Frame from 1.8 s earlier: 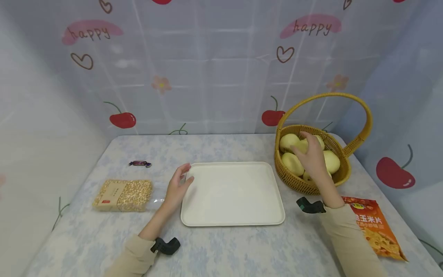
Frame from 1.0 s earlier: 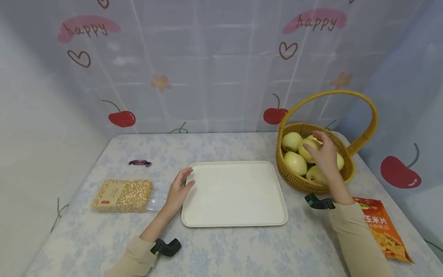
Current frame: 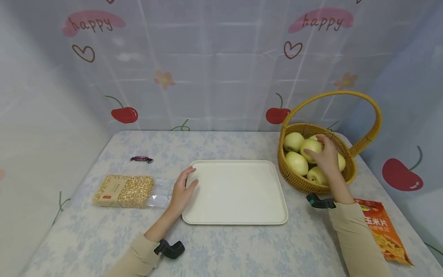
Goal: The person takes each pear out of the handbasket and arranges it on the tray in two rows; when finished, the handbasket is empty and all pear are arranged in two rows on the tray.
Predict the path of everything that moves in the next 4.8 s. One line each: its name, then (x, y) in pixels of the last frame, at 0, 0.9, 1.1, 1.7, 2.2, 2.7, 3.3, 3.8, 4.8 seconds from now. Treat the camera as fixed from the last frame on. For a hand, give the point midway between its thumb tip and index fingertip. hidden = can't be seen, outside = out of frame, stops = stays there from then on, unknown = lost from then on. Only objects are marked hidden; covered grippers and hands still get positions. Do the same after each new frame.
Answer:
pale yellow pear: (311, 150) (311, 151) (312, 150) (313, 142) (289, 145) (265, 152) (225, 165) (213, 171) (211, 173)
right hand: (313, 142) (313, 143) (315, 142) (316, 135) (294, 139) (266, 146) (225, 160) (213, 165) (214, 163)

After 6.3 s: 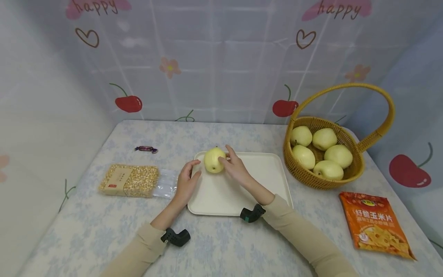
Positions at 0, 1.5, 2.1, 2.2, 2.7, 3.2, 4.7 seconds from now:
right hand: (225, 151) (271, 140) (306, 139) (307, 139) (309, 141) stops

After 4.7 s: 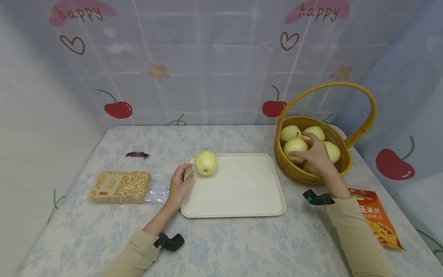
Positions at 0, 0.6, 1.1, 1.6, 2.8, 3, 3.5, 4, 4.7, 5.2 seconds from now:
pale yellow pear: (296, 150) (302, 143) (289, 144) (271, 151) (234, 162) stops
right hand: (298, 141) (306, 133) (293, 136) (272, 144) (234, 156) (233, 154) stops

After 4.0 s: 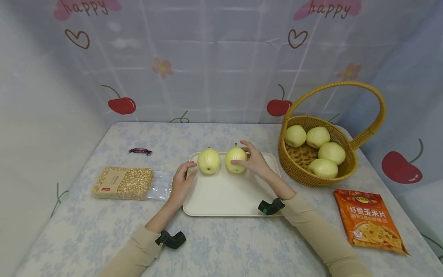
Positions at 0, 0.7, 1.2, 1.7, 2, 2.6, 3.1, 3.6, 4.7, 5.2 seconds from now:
right hand: (238, 150) (239, 150) (237, 150) (239, 149) (241, 146) (277, 135) (318, 146) (332, 153) (322, 159) (320, 159)

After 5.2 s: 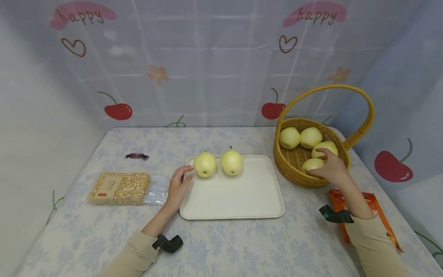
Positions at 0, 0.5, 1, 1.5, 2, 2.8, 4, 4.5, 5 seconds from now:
pale yellow pear: (314, 167) (312, 160) (304, 150) (285, 147) (268, 151) (258, 165) stops
right hand: (313, 160) (314, 150) (307, 141) (288, 138) (269, 144) (257, 160) (257, 159) (258, 156) (286, 139)

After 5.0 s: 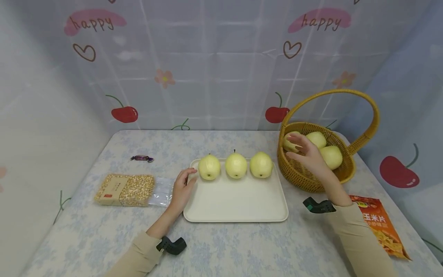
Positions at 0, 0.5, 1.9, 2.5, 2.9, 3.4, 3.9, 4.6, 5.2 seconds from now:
pale yellow pear: (331, 157) (331, 157) (328, 158) (325, 158) (324, 156) (315, 147) (272, 158) (219, 192) (209, 199)
right hand: (290, 143) (323, 139) (329, 148) (327, 152) (327, 149) (321, 141) (277, 155) (221, 188) (209, 196)

